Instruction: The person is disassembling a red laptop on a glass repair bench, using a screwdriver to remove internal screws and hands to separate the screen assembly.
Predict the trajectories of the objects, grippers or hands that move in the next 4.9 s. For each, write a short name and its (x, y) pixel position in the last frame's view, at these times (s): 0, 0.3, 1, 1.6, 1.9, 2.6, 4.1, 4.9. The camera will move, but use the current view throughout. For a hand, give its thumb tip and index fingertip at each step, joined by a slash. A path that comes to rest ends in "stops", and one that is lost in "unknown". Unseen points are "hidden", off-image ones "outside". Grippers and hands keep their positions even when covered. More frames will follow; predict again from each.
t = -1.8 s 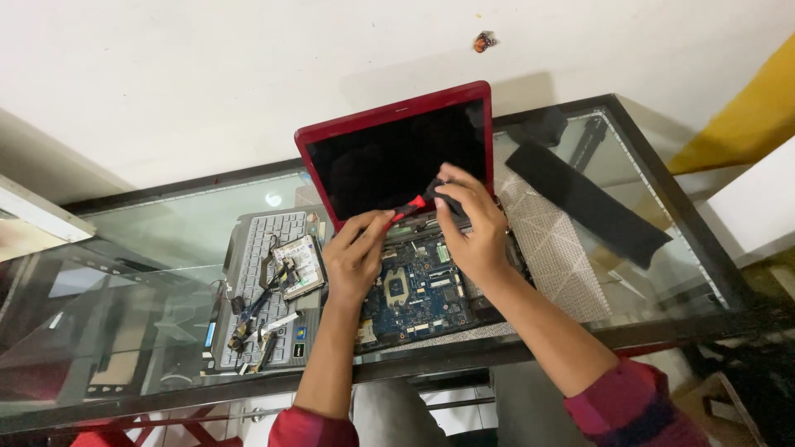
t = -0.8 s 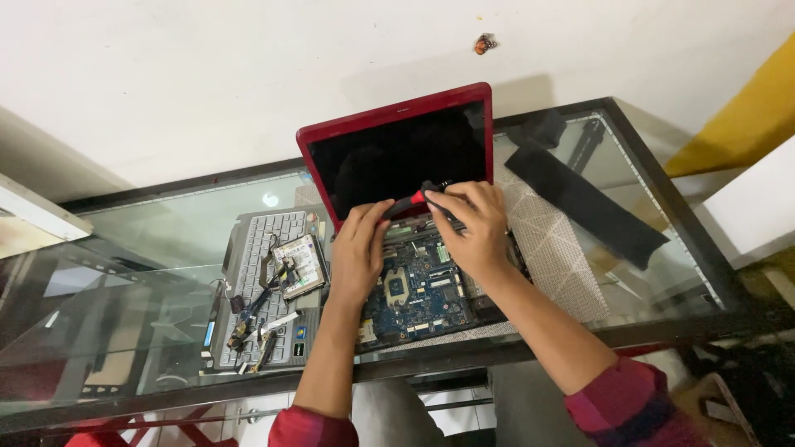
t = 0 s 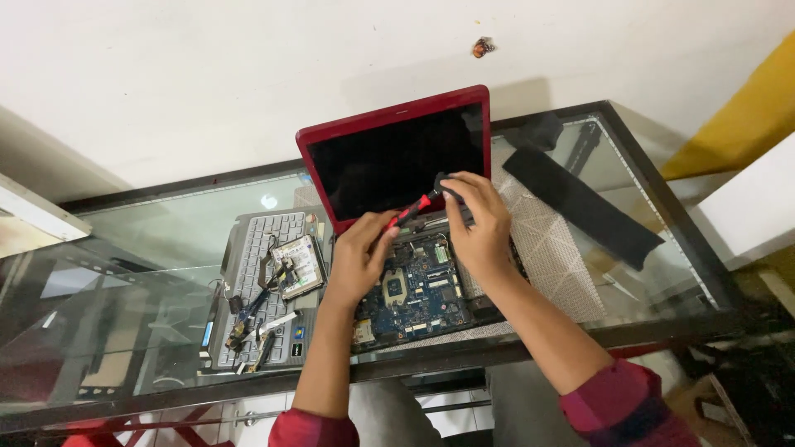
red and black screwdriver: (416, 207) (410, 204) (402, 201) (400, 205) (401, 206) (393, 202) (419, 195) (425, 198)
black cylindrical screwdriver cap: (455, 197) (449, 207) (470, 193) (451, 209) (443, 205) (464, 198) (445, 193) (434, 209)
left hand: (396, 230)/(402, 212) (386, 222)/(389, 203) (378, 216)/(380, 200) (374, 216)/(379, 199) (374, 217)/(378, 199) (364, 211)/(370, 196) (394, 228)/(403, 200) (400, 231)/(396, 217)
right hand: (450, 190)/(442, 183) (438, 195)/(431, 191) (459, 185)/(453, 176) (441, 195)/(435, 192) (434, 199)/(426, 195) (449, 192)/(443, 200) (443, 195)/(440, 174) (427, 209)/(423, 202)

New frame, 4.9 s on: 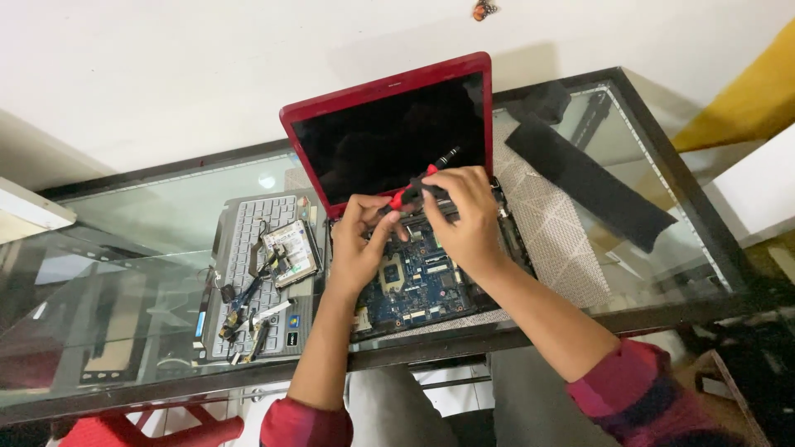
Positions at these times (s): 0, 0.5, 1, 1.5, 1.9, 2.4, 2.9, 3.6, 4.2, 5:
red and black screwdriver: (422, 179) (425, 180) (422, 183) (403, 199) (420, 188) (451, 177) (462, 175) (435, 190) (434, 176) (427, 180)
black cylindrical screwdriver cap: (432, 191) (426, 206) (413, 211) (419, 215) (444, 187) (474, 168) (469, 178) (450, 183) (467, 180) (458, 183)
left hand: (397, 215)/(392, 200) (398, 211)/(397, 209) (383, 211)/(390, 229) (388, 212)/(399, 228) (404, 221)/(397, 187) (405, 234)/(411, 231) (408, 232)/(411, 231) (390, 214)/(399, 206) (382, 204)/(380, 204) (368, 200)/(370, 198)
right hand: (425, 192)/(420, 183) (418, 198)/(413, 192) (403, 209)/(397, 203) (404, 211)/(403, 208) (434, 182)/(428, 177) (468, 167)/(463, 163) (470, 159)/(442, 150) (451, 168)/(437, 160) (471, 164)/(466, 145) (463, 171)/(458, 154)

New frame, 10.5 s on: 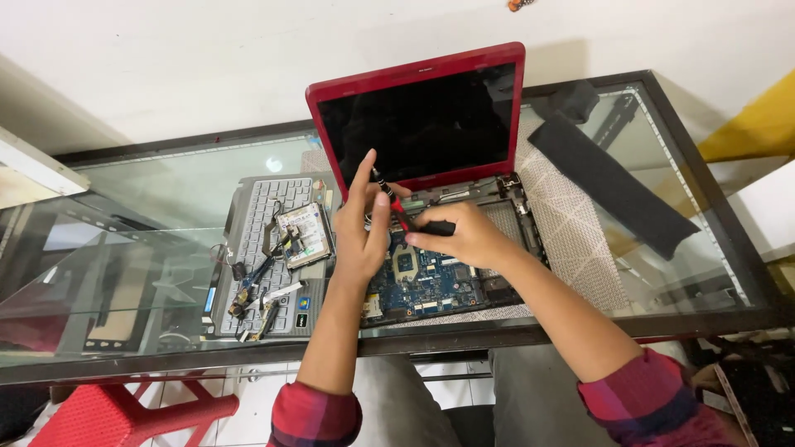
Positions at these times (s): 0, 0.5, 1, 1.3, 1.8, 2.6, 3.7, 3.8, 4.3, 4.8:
red and black screwdriver: (395, 205) (413, 193) (405, 189) (402, 191) (440, 204) (423, 161) (441, 147) (445, 149) (453, 137) (471, 137)
black cylindrical screwdriver cap: (437, 228) (440, 216) (439, 225) (441, 216) (476, 189) (456, 201) (462, 195) (463, 196) (474, 188) (480, 187)
left hand: (378, 195)/(369, 153) (410, 203)/(409, 181) (409, 198)/(397, 175) (406, 198)/(395, 171) (409, 201)/(405, 178) (405, 198)/(403, 174) (399, 196)/(402, 177) (398, 196)/(402, 177) (354, 185)/(341, 165) (364, 185)/(326, 160)
right hand: (406, 241)/(406, 231) (421, 211)/(407, 202) (418, 226)/(403, 228) (413, 228)/(409, 213) (444, 190)/(442, 167) (425, 197)/(430, 192) (432, 187)/(432, 185) (433, 186)/(433, 185) (444, 178)/(446, 179) (450, 177)/(455, 181)

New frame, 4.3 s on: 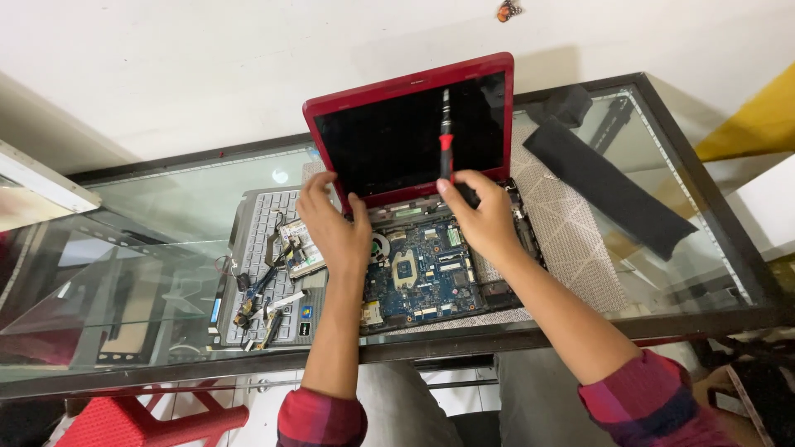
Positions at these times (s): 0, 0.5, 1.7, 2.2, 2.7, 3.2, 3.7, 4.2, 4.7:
red and black screwdriver: (446, 147) (464, 145) (449, 154) (406, 180) (405, 178) (464, 148) (465, 150) (464, 149) (428, 162)
black cylindrical screwdriver cap: (468, 195) (475, 193) (465, 199) (449, 212) (450, 210) (476, 197) (473, 198) (473, 197) (460, 200)
left hand: (352, 196)/(338, 176) (362, 196)/(324, 173) (400, 219)/(413, 200) (388, 209)/(401, 210) (386, 209)/(398, 210) (386, 209)/(398, 210) (386, 208)/(397, 209) (386, 208)/(398, 209) (379, 205)/(367, 168)
right hand: (439, 186)/(441, 187) (445, 185)/(451, 188) (437, 192)/(443, 195) (427, 207)/(428, 196) (426, 201)/(431, 191) (452, 185)/(454, 194) (450, 185)/(449, 200) (450, 184)/(448, 197) (434, 195)/(439, 190)

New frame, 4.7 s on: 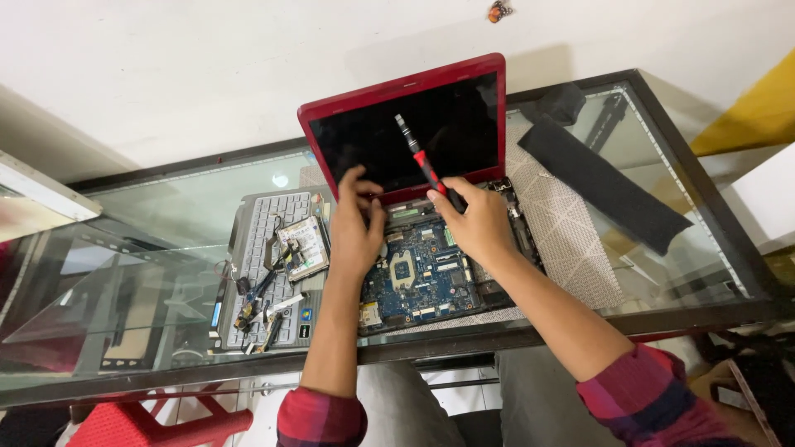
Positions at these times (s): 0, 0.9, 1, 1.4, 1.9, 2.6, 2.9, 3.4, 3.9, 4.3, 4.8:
red and black screwdriver: (424, 163) (431, 190) (460, 176) (552, 183) (524, 205) stops
black cylindrical screwdriver cap: (456, 200) (471, 198) (496, 183) (576, 217) (576, 192) (543, 184) (477, 197) (446, 208) stops
left hand: (377, 207)/(363, 170) (388, 203)/(391, 176) (385, 202)/(374, 162) (377, 205)/(379, 171) (378, 210)/(385, 181) (385, 212)/(394, 193) (398, 216)/(407, 196) (415, 218)/(417, 212) (412, 211)/(410, 208) (412, 214)/(413, 207) (417, 214)/(420, 207)
right hand: (430, 196)/(435, 190) (458, 195)/(449, 181) (481, 177)/(470, 164) (548, 213)/(554, 201) (559, 183)/(558, 182) (529, 178)/(529, 175) (452, 201)/(448, 197) (426, 212)/(420, 211) (424, 203)/(415, 200) stops

